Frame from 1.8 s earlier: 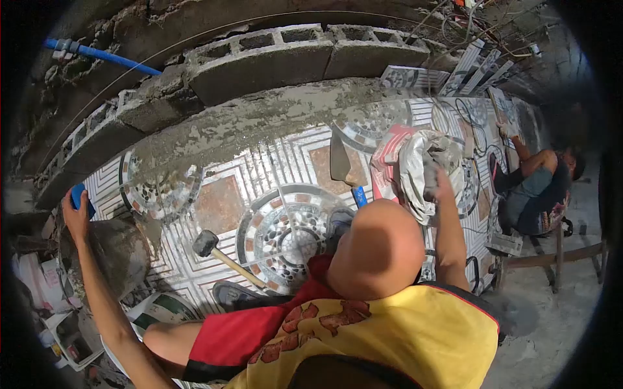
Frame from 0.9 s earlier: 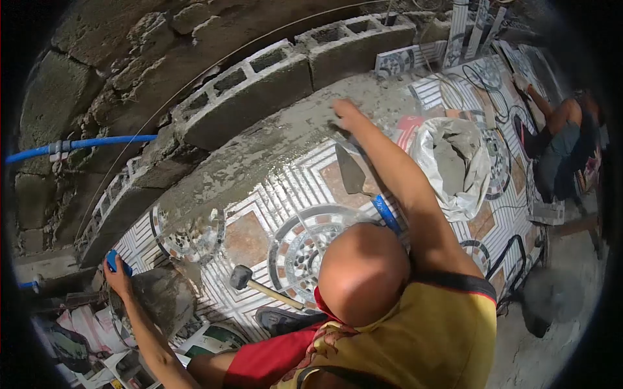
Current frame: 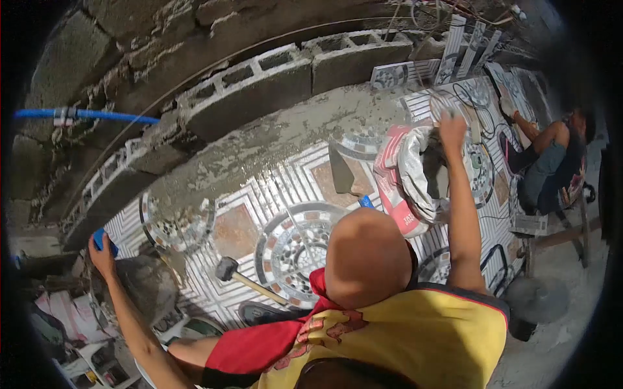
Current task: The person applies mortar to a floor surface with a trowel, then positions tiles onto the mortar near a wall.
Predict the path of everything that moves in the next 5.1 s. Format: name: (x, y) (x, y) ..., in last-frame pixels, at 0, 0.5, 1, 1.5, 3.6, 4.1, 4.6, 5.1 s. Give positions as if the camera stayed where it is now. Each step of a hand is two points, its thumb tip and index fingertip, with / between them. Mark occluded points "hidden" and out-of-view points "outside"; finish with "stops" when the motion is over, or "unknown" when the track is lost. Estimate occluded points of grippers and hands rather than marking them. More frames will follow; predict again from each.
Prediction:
right hand: (437, 114)/(442, 113) (430, 165)/(426, 164) (306, 116)/(300, 115) (321, 110)/(320, 112) (323, 109)/(317, 107) (275, 108)/(277, 114) (185, 144)/(186, 147) (181, 170)/(184, 165)

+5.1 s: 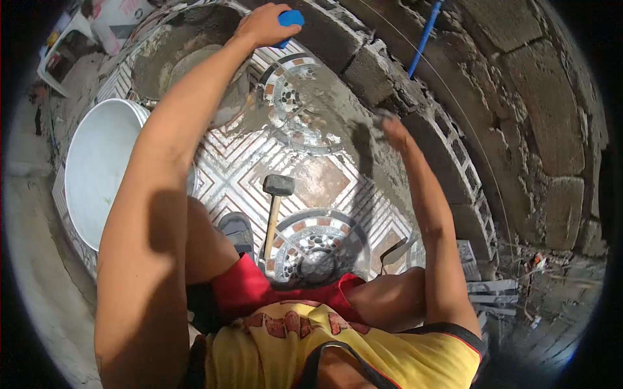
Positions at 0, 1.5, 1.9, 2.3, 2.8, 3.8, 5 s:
right hand: (379, 118)/(376, 114) (465, 291)/(460, 291) (393, 148)/(394, 149) (356, 125)/(352, 125) (373, 163)/(375, 163) (402, 300)/(401, 301) (446, 220)/(442, 220)

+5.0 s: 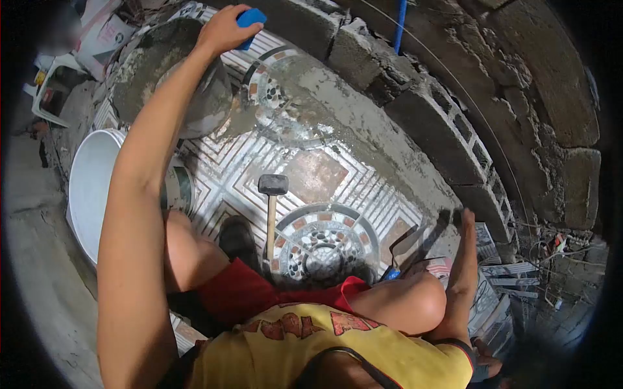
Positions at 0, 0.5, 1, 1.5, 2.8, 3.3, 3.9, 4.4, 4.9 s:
blue-handled trowel: (398, 246) (398, 246) (398, 246) (407, 220) (303, 84) (302, 87) (290, 110) (298, 124) (323, 142)
right hand: (459, 202)/(455, 203) (440, 132)/(446, 131) (413, 252)/(419, 249) (401, 230)/(408, 221) (303, 99)/(307, 99) (306, 95)/(309, 97) (295, 121)/(301, 126) (306, 142)/(311, 145) (337, 167)/(342, 166)

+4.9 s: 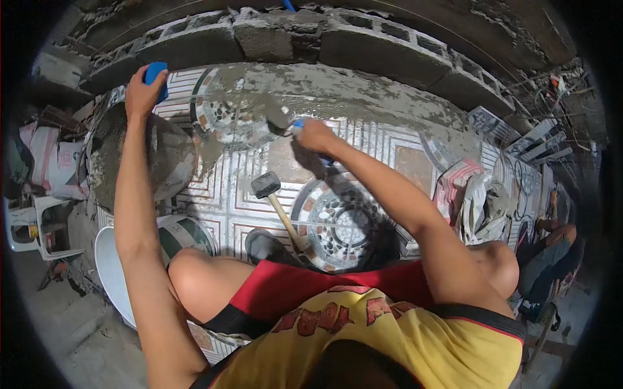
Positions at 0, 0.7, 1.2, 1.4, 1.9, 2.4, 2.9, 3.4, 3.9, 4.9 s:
blue-handled trowel: (283, 124) (390, 120) (348, 133) (358, 117) (270, 144) (251, 112) (241, 120) (328, 117) (417, 136) (455, 158)
right hand: (305, 136)/(311, 133) (406, 126)/(415, 126) (372, 142)/(379, 135) (371, 136)/(376, 129) (301, 142)/(303, 133) (269, 127)/(276, 126) (262, 134)/(266, 129) (344, 133)/(350, 133) (430, 157)/(433, 155) (449, 174)/(454, 179)

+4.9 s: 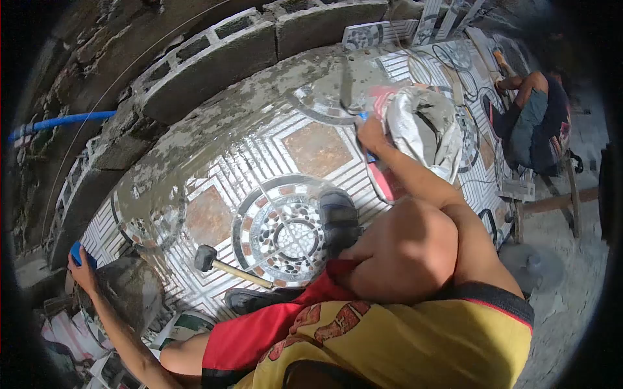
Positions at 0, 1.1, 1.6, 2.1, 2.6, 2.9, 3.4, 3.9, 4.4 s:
blue-handled trowel: (352, 100) (385, 85) (360, 87) (370, 94) (350, 98) (349, 115) (303, 114) (276, 131) (262, 120)
right hand: (357, 121)/(366, 121) (372, 72)/(369, 80) (359, 89)/(356, 97) (358, 91)/(353, 96) (348, 96)/(345, 102) (339, 111)/(334, 114) (307, 112)/(304, 116) (277, 129)/(277, 134) (265, 131)/(267, 139)

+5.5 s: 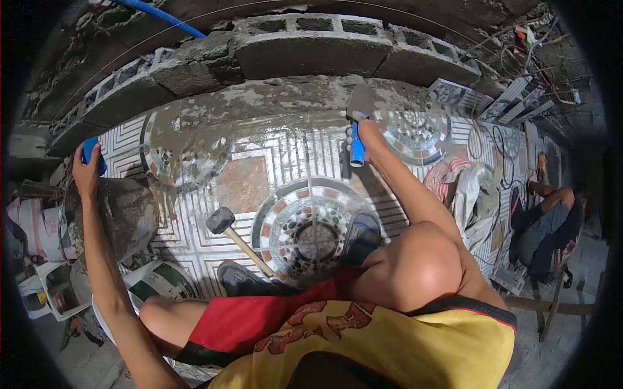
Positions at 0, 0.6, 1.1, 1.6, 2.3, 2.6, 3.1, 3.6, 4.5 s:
blue-handled trowel: (359, 118) (334, 105) (381, 106) (362, 92) (415, 150) (425, 172) (428, 159) stops
blue sponge: (92, 154) (92, 153) (93, 153) (92, 153) (72, 264) (69, 272) (65, 288) (60, 308) (232, 85)
left hand: (95, 146)/(83, 144) (95, 146)/(85, 143) (96, 145)/(85, 143) (94, 146)/(82, 144) (73, 260)/(66, 250) (155, 306)/(156, 307) (162, 304)/(165, 303) (41, 302)/(49, 275) (238, 83)/(237, 76)
right hand: (358, 116)/(354, 121) (340, 128)/(349, 122) (383, 125)/(390, 121) (385, 98)/(380, 89) (417, 157)/(424, 153) (421, 168)/(429, 169) stops

